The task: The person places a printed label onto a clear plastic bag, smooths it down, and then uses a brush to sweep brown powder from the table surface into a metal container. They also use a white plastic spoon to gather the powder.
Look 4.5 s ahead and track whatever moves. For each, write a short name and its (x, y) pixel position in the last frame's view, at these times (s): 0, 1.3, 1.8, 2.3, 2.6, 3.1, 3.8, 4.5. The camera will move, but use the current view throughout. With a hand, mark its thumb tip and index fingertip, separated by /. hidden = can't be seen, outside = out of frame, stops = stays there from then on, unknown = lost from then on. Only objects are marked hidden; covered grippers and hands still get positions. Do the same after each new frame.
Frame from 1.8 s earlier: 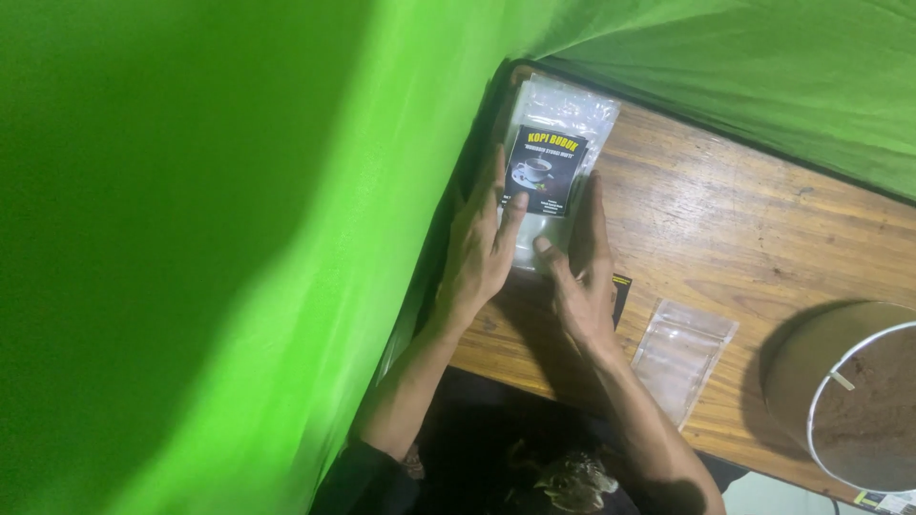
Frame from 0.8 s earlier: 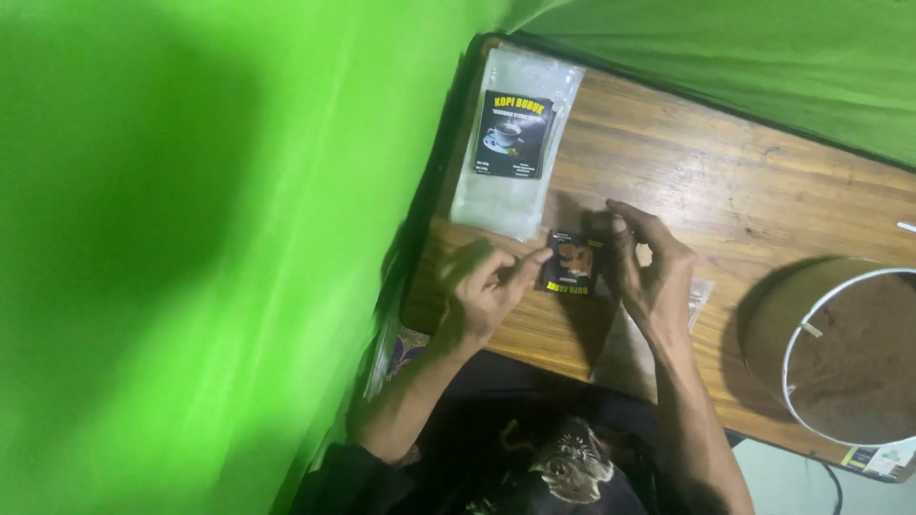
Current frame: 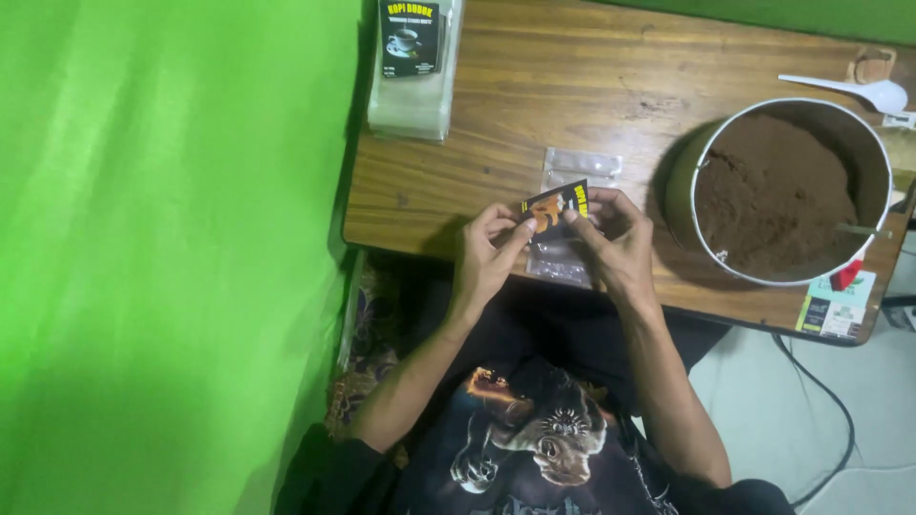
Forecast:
black printed sticker label: (555, 209) (591, 243) (599, 262) (603, 271) (599, 271) (594, 261) (597, 246) (588, 242)
left hand: (538, 227)/(526, 225) (562, 241)/(544, 249) (580, 255)/(571, 238) (570, 258)/(575, 258) (568, 262)/(572, 262) (567, 256)/(572, 244) (574, 256)/(580, 242) (569, 258)/(572, 244)
right hand: (564, 217)/(578, 194) (621, 235)/(626, 223) (575, 255)/(593, 235) (618, 228)/(616, 233) (596, 241)/(599, 241) (588, 249)/(591, 239) (587, 249)/(594, 239) (581, 247)/(586, 239)

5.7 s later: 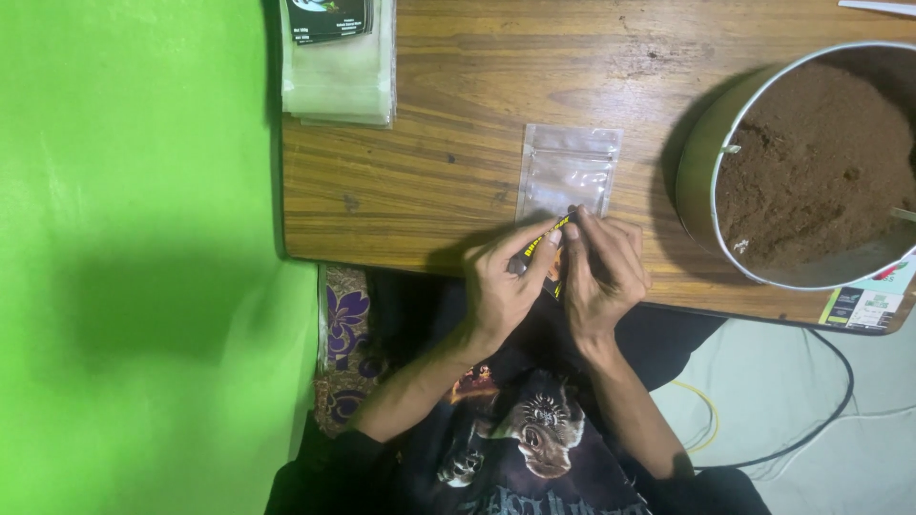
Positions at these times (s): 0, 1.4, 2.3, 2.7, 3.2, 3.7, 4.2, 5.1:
black printed sticker label: (550, 249) (543, 237) (546, 243) (548, 259) (550, 262) (566, 270) (561, 271) (569, 235)
left hand: (552, 236)/(557, 221) (549, 235)/(556, 221) (552, 238)/(558, 224) (554, 241)/(562, 227) (557, 260)/(562, 236) (560, 236)/(561, 238) (560, 239)/(561, 239) (506, 217)/(507, 217)
right hand: (569, 222)/(578, 208) (562, 226)/(567, 208) (569, 219)/(573, 211) (569, 223)/(577, 220) (576, 225)/(581, 221) (577, 229)/(581, 228) (575, 229)/(577, 231) (606, 235)/(605, 236)

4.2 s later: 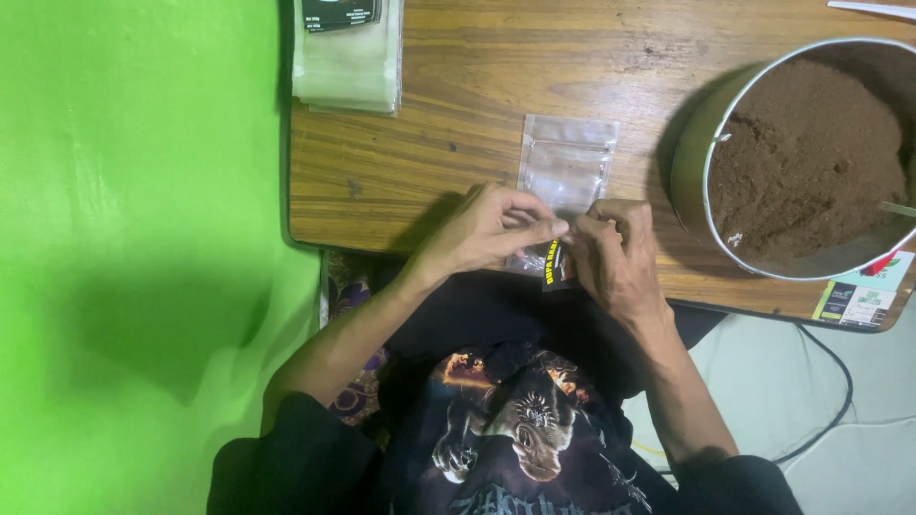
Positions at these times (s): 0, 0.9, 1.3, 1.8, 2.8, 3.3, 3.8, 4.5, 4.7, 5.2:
black printed sticker label: (558, 263) (566, 228) (609, 226) (559, 205) (560, 237) stops
white label backing paper: hidden (533, 218) (474, 214) (455, 183) stops
left hand: (556, 231)/(557, 232) (504, 210)/(505, 211) (436, 184)/(430, 191) (572, 243)/(544, 185) (541, 219)/(519, 197) stops
right hand: (572, 222)/(573, 224) (601, 228)/(600, 229) (662, 226)/(657, 224) (602, 219)/(610, 215) (590, 219)/(615, 216) (588, 212)/(618, 215) stops

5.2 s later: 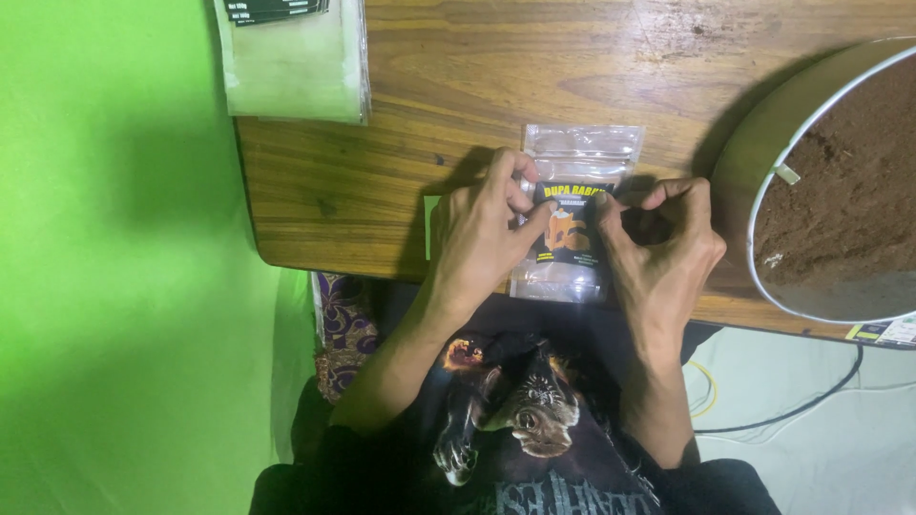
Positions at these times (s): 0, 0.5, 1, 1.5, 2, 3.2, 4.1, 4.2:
black printed sticker label: (570, 223) (572, 221) (574, 202) (577, 201) (579, 201) (577, 198) (568, 156) (567, 161)
clear plastic zip bag: (575, 212) (575, 212) (575, 207) (578, 207) (579, 204) (577, 211) (566, 171) (568, 176)
left hand: (546, 205)/(531, 174) (550, 201)/(535, 172) (542, 200)/(543, 188) (537, 210)/(569, 186) (529, 212)/(565, 175) (518, 198)/(559, 157) (512, 217)/(541, 177) (518, 228)/(544, 189)
right hand: (612, 191)/(650, 204) (609, 191)/(645, 208) (609, 214)/(599, 191) (589, 209)/(574, 173) (590, 214)/(580, 166) (603, 208)/(599, 155) (575, 213)/(597, 178) (583, 210)/(601, 175)

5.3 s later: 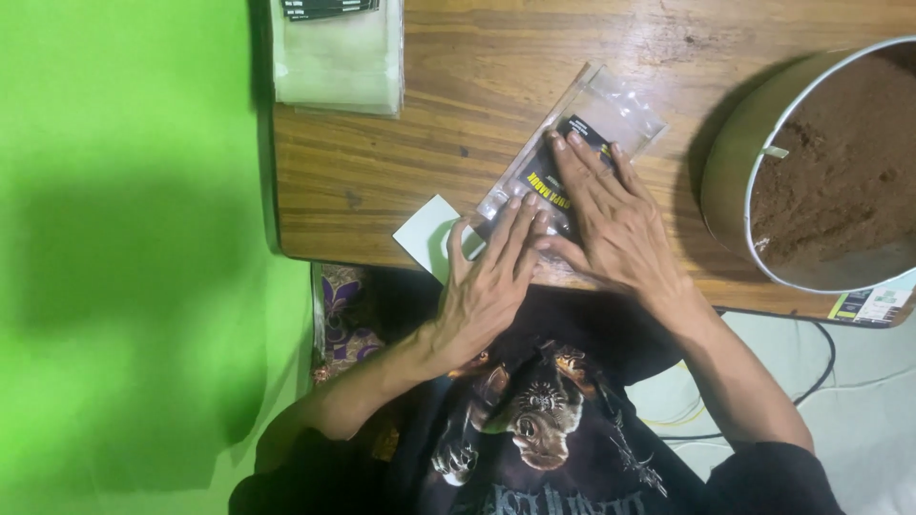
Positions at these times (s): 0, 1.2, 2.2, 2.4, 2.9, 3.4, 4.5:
black printed sticker label: (567, 172) (572, 165) (567, 161) (567, 160) (580, 164) (576, 164) (575, 194)
clear plastic zip bag: (570, 172) (573, 165) (568, 162) (573, 161) (582, 164) (578, 164) (575, 194)
left hand: (538, 257)/(541, 224) (535, 258)/(542, 223) (536, 264)/(544, 226) (540, 265)/(541, 232) (535, 269)/(545, 218) (536, 269)/(543, 216) (523, 244)/(524, 225)
right hand: (531, 250)/(560, 142) (530, 259)/(552, 153) (563, 223)/(608, 126) (540, 238)/(535, 161) (562, 212)/(563, 135) (556, 209)/(550, 145) (548, 284)/(577, 200)

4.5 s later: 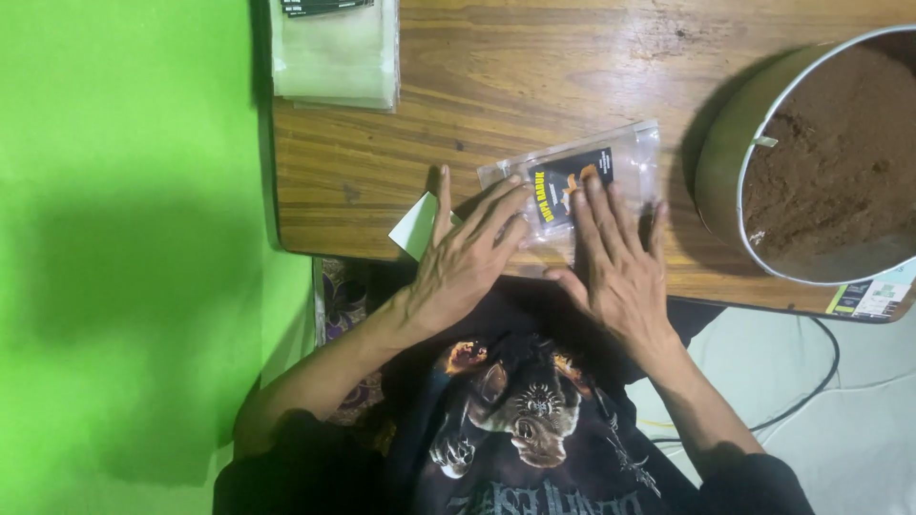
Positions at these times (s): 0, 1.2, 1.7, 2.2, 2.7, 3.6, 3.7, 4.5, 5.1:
black printed sticker label: (571, 187) (576, 177) (576, 172) (575, 172) (542, 187) (566, 192) stops
clear plastic zip bag: (571, 187) (576, 175) (577, 171) (576, 171) (537, 178) (569, 186) stops
left hand: (520, 238)/(521, 218) (509, 233)/(526, 216) (512, 235)/(527, 214) (520, 247)/(524, 214) (487, 132)/(503, 107) (534, 229)/(550, 213) (533, 227)/(549, 212) (533, 215)/(536, 165) (536, 209)/(544, 169)
right hand: (545, 277)/(574, 194) (529, 260)/(557, 164) (556, 265)/(593, 174) (576, 258)/(610, 177) (565, 239)/(591, 203) (574, 225)/(573, 191) (571, 221)/(570, 190) (592, 222)/(584, 185) (578, 219)/(574, 182)

